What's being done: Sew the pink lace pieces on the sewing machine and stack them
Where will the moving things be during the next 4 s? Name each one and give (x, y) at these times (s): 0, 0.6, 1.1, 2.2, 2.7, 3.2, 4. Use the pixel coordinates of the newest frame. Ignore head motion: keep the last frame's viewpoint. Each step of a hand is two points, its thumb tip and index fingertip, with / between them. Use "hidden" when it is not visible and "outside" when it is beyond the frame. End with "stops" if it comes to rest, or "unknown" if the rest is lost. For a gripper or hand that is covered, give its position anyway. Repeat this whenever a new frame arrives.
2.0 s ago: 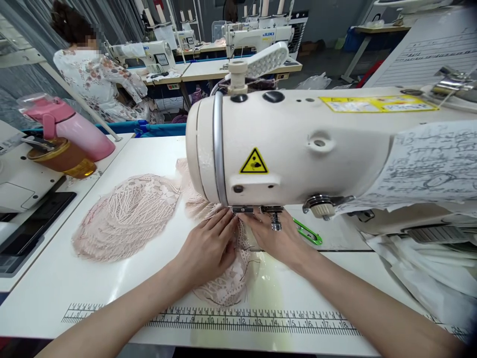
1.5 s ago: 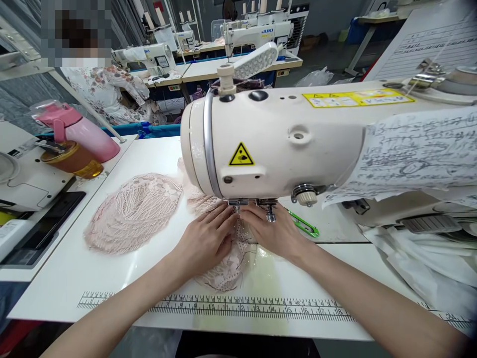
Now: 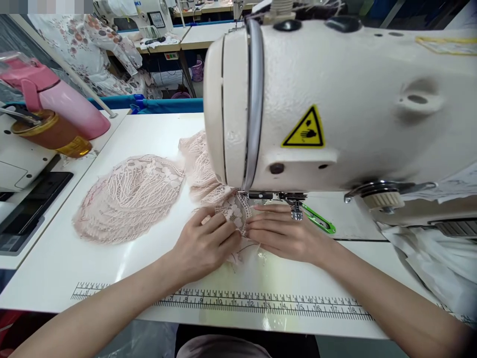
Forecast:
pink lace piece: (227, 212) (222, 210) (223, 207) (219, 202) (220, 200) stops
left hand: (236, 232)/(236, 238) (248, 248)/(241, 232) (246, 239)/(246, 230) (234, 228)/(235, 224) (226, 220)/(237, 217) (238, 223)/(247, 205) (237, 221)/(250, 208)
right hand: (255, 235)/(251, 240) (255, 231)/(245, 235) (263, 222)/(253, 225) (250, 225)/(240, 229) (255, 216)/(245, 220) (261, 211)/(251, 211) (259, 209)/(252, 203)

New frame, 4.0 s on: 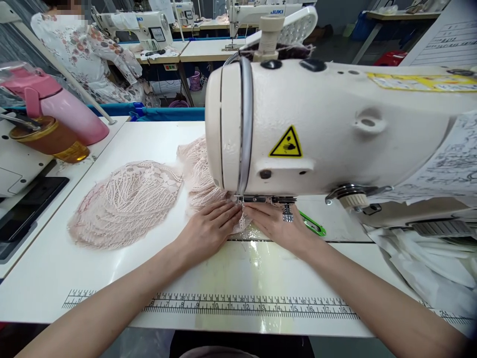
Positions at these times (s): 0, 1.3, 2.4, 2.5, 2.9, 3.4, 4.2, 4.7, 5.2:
pink lace piece: (216, 201) (212, 195) (214, 196) (213, 195) (211, 194) stops
left hand: (233, 225)/(246, 212) (229, 226)/(238, 207) (234, 227)/(244, 211) (233, 228)/(243, 211) (226, 224)/(239, 208) (228, 223)/(239, 208) (231, 222)/(237, 204) (233, 221)/(241, 204) (232, 222)/(243, 210)
right hand: (254, 213)/(248, 208) (249, 219)/(241, 222) (257, 211)/(245, 208) unknown

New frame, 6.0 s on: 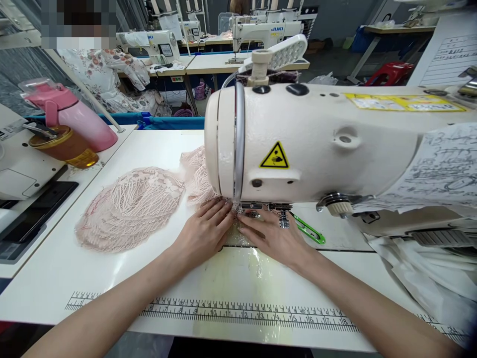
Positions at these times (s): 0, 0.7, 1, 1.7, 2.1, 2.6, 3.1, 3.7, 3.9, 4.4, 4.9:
pink lace piece: (207, 193) (206, 192) (205, 191) (202, 191) (202, 191) (202, 188) (198, 167) stops
pink lace piece: (130, 209) (130, 209) (130, 209) (130, 209) (130, 209) (130, 209) (130, 209) (146, 195) (196, 210) (226, 263) (224, 246)
left hand: (230, 226)/(237, 212) (230, 226)/(238, 212) (230, 227)/(239, 212) (230, 225)/(238, 211) (230, 225)/(236, 208) (229, 212)/(229, 205) (206, 179)/(216, 174) (128, 173)/(145, 186) (186, 215)/(192, 225) (241, 254)/(241, 240) (234, 236)/(246, 215)
right hand: (245, 227)/(238, 214) (243, 225)/(241, 212) (244, 225)/(242, 212) (246, 225)/(241, 212) (246, 225)/(240, 211) (247, 223)/(243, 212) (259, 222)/(243, 216) (252, 221)/(243, 217) (255, 214)/(246, 208) (260, 224)/(245, 228) (259, 220)/(247, 220)

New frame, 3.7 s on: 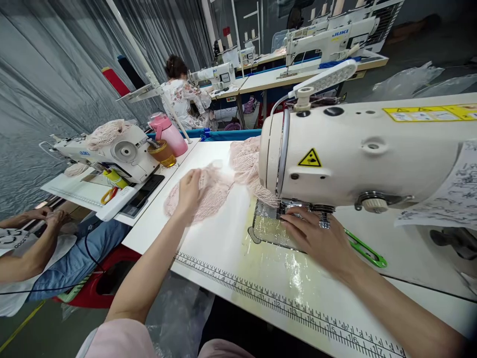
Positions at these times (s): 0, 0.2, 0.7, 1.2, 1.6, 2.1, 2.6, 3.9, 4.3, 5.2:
pink lace piece: (209, 187) (243, 203) (264, 254) (263, 241) (262, 236) (262, 236) (261, 234) (266, 220) (263, 218) (261, 214)
left hand: (202, 170)/(208, 181) (237, 203)/(239, 213) (278, 249)/(280, 238) (274, 233)/(286, 218) (274, 229)/(284, 213) (274, 229)/(284, 214) (275, 227)/(284, 212) (255, 221)/(269, 230) (270, 227)/(287, 220) (258, 227)/(280, 215)
right hand: (292, 222)/(283, 219) (296, 217)/(287, 211) (301, 227)/(285, 228) (300, 224)/(287, 222) (303, 227)/(284, 219) (300, 225)/(284, 218) (299, 225)/(284, 218) (289, 232)/(284, 225) (295, 226)/(288, 234) (281, 230)/(275, 232)

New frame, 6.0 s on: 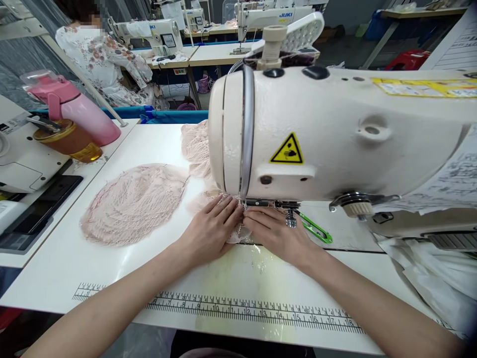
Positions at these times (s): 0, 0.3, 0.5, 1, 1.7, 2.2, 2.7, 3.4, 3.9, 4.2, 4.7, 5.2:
pink lace piece: (221, 212) (221, 211) (222, 211) (221, 209) (219, 202) (217, 203) (219, 203) (219, 203) (216, 200) (221, 204) stops
left hand: (238, 235)/(243, 209) (238, 233)/(243, 210) (239, 232)/(243, 207) (233, 230)/(245, 214) (230, 226)/(239, 209) (235, 228)/(239, 209) (238, 228)/(242, 209) (237, 223)/(246, 216) (231, 219)/(240, 213) (224, 229)/(230, 232) (233, 229)/(229, 233) (231, 238)/(245, 213)

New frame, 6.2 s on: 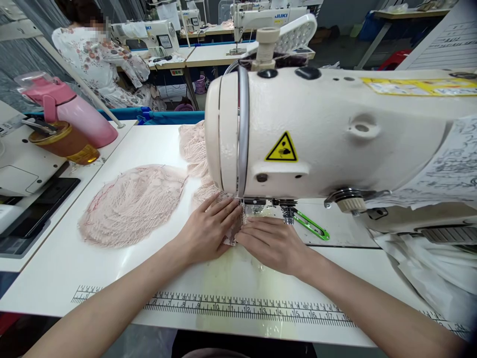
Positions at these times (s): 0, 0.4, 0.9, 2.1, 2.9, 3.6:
pink lace piece: (218, 205) (218, 202) (217, 199) (214, 197) stops
left hand: (236, 237)/(243, 209) (237, 234)/(244, 209) (237, 235)/(246, 210) (230, 217)/(236, 210) (232, 222)/(241, 210) (236, 223)/(242, 207)
right hand: (247, 233)/(239, 239) (251, 228)/(246, 235) (253, 223)/(248, 223) (252, 220)/(244, 223) (254, 213)/(244, 206) (251, 220)/(245, 211)

